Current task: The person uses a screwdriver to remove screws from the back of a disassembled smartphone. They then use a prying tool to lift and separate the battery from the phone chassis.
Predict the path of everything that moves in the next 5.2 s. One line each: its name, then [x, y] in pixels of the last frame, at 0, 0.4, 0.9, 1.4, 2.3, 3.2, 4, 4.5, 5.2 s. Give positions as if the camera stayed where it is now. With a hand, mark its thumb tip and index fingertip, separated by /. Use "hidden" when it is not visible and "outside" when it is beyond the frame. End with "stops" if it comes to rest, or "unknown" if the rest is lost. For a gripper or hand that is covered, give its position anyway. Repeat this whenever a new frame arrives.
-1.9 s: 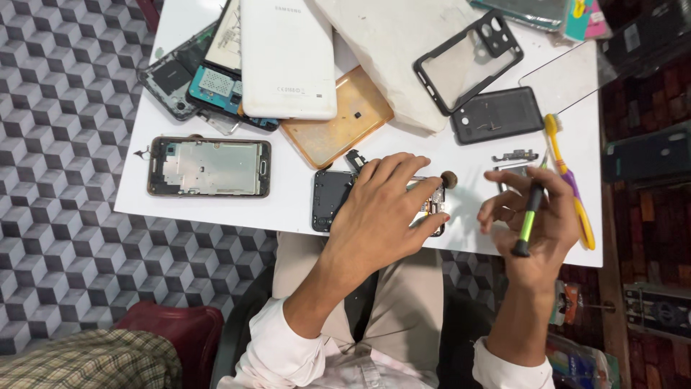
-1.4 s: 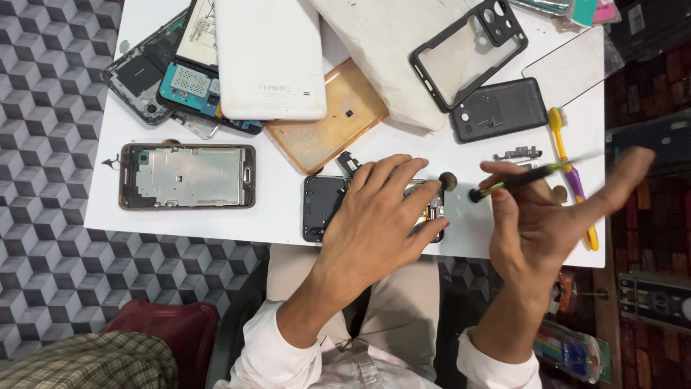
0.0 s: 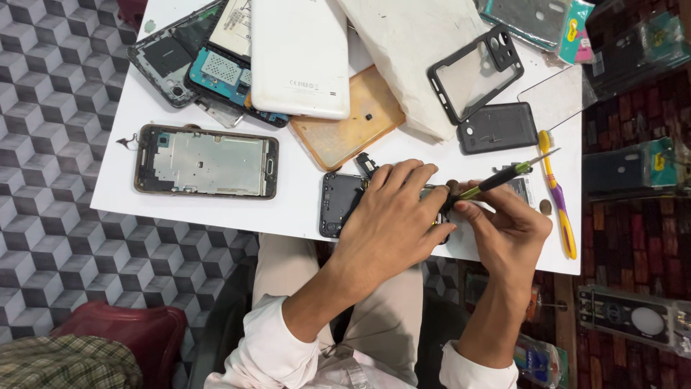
green and black precision screwdriver: [499, 179] [499, 176] [489, 176] [465, 182] [483, 182] [483, 174] [521, 164] [487, 164] [497, 164]
left hand: [449, 231]/[439, 193] [449, 230]/[438, 191] [449, 230]/[439, 188] [447, 230]/[437, 191] [450, 230]/[440, 188] [449, 229]/[440, 190] [452, 230]/[444, 187] [455, 229]/[450, 180] [456, 228]/[455, 183]
right hand: [462, 201]/[471, 182] [466, 200]/[478, 180] [461, 202]/[471, 184] [463, 208]/[465, 188] [458, 202]/[465, 186] [459, 199]/[467, 184] [477, 194]/[486, 180] [466, 196]/[470, 180] [468, 194]/[477, 177]

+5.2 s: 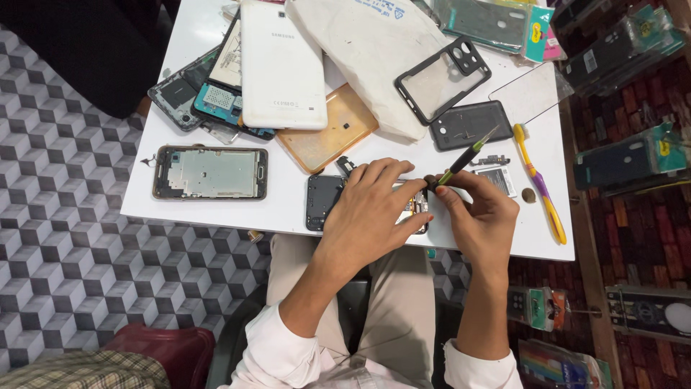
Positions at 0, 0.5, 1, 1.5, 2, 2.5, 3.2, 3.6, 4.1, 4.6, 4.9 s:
green and black precision screwdriver: [463, 160] [461, 162] [452, 173] [443, 172] [443, 176] [453, 178] [444, 176] [447, 174] [433, 179] [534, 178] [535, 178]
left hand: [427, 219]/[422, 179] [427, 218]/[420, 179] [425, 219]/[419, 178] [422, 220]/[413, 183] [422, 218]/[416, 182] [423, 219]/[415, 183] [421, 220]/[413, 184] [422, 219]/[414, 185] [419, 215]/[413, 180] [426, 213]/[424, 176] [355, 176]/[360, 150]
right hand: [441, 190]/[448, 174] [438, 191]/[443, 174] [434, 195]/[437, 181] [431, 196]/[432, 181] [435, 194]/[435, 184] [431, 195]/[433, 182] [432, 195]/[432, 181] [433, 193]/[433, 178] [435, 192]/[435, 181] [479, 180]/[485, 174] [480, 178]/[488, 170]

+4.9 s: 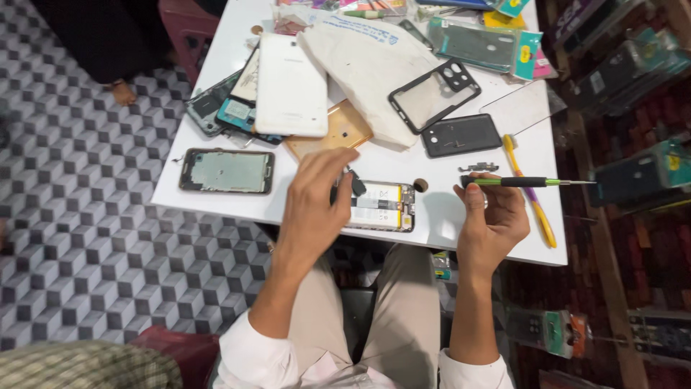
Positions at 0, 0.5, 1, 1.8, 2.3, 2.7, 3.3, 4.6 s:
green and black precision screwdriver: [525, 182] [512, 186] [509, 188] [471, 185] [441, 189] [431, 191] [427, 186] [441, 178]
small black phone speaker module: [354, 182] [355, 182] [399, 173] [417, 185] [403, 192] [407, 203] [409, 206] [413, 196]
left hand: [351, 178]/[354, 155] [358, 192]/[355, 162] [378, 189]/[380, 175] [387, 183]/[397, 169] [389, 188]/[390, 171] [407, 236]/[407, 167] [404, 237]/[404, 163] [394, 206]/[399, 168]
right hand: [472, 184]/[481, 176] [468, 188]/[477, 181] [470, 195]/[491, 174] [437, 190]/[439, 175] [414, 207]/[421, 203] [414, 209]/[416, 203] [414, 200]/[418, 176] [424, 183]/[429, 180]

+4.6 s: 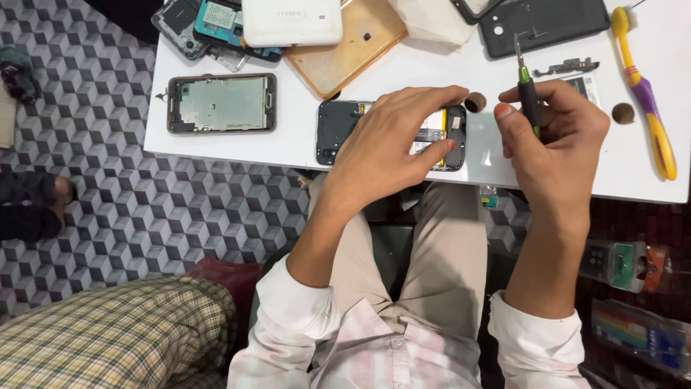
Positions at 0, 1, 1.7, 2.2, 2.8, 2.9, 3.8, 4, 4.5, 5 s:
green and black precision screwdriver: [528, 97] [564, 91] [501, 122] [505, 114] outside outside outside [668, 103] [630, 96] [626, 98]
opened black smartphone with white and yellow battery: [391, 135] [408, 128] [401, 137] [407, 139] [439, 116] stops
left hand: [454, 142]/[466, 85] [400, 212]/[413, 185] [480, 181]/[476, 121] [478, 182]/[476, 124] [502, 151]/[506, 103] [503, 149]/[505, 113] [513, 147]/[509, 93] [513, 144]/[509, 83] [512, 148]/[503, 84] [365, 137]/[348, 107]
right hand: [500, 106]/[507, 101] [529, 96]/[530, 96] [488, 131]/[503, 77] [495, 120]/[511, 86] [668, 109]/outside [674, 113]/outside [644, 117]/[678, 115] [623, 121]/[650, 120] [612, 126]/[611, 105] [591, 122]/[603, 127]

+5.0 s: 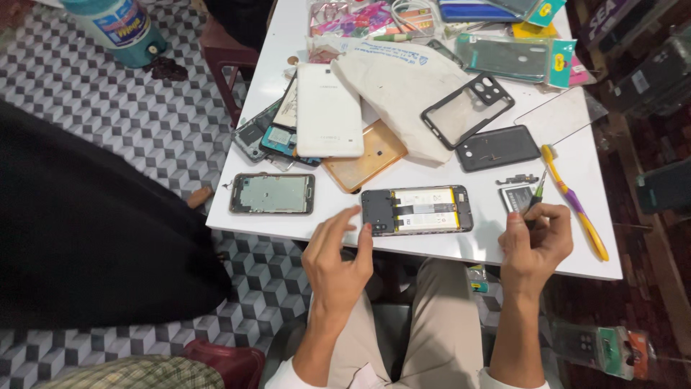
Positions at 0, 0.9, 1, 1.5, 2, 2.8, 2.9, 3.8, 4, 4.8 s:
green and black precision screwdriver: [536, 200] [508, 225] [529, 218] [459, 192] [400, 190] [386, 185] [384, 189] [380, 187] [387, 189] [384, 184]
left hand: [366, 225]/[354, 205] [381, 238]/[358, 199] [380, 239]/[358, 199] [378, 240]/[355, 198] [378, 240]/[360, 213] [376, 236]/[363, 209] [377, 236]/[364, 209] [372, 225]/[358, 203] [374, 230]/[362, 209] [378, 230]/[358, 205]
right hand: [517, 215]/[528, 218] [499, 210]/[509, 195] [509, 210]/[514, 198] [441, 207]/[484, 164] [391, 202]/[414, 162] [376, 205]/[389, 154] [380, 207]/[388, 162] [376, 206]/[379, 167] [374, 210]/[393, 159] [376, 204]/[387, 156]

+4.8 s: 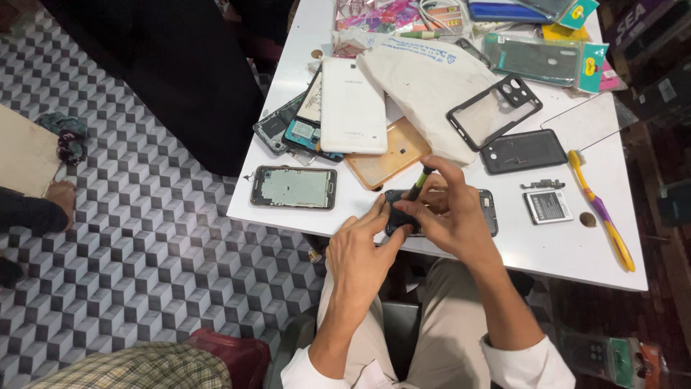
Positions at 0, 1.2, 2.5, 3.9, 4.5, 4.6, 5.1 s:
green and black precision screwdriver: [418, 186] [423, 188] [412, 189] [402, 185] [403, 188] [397, 180] [412, 184]
left hand: [407, 230]/[387, 205] [406, 233]/[388, 203] [408, 231]/[389, 205] [406, 228]/[386, 220] [407, 229]/[389, 205] [407, 227]/[389, 207] [409, 226]/[394, 204]
right hand: [407, 205]/[424, 159] [407, 216]/[437, 157] [410, 202]/[415, 162] [392, 209]/[409, 160] [389, 203]/[406, 169] [381, 198]/[395, 164] [418, 199]/[419, 161]

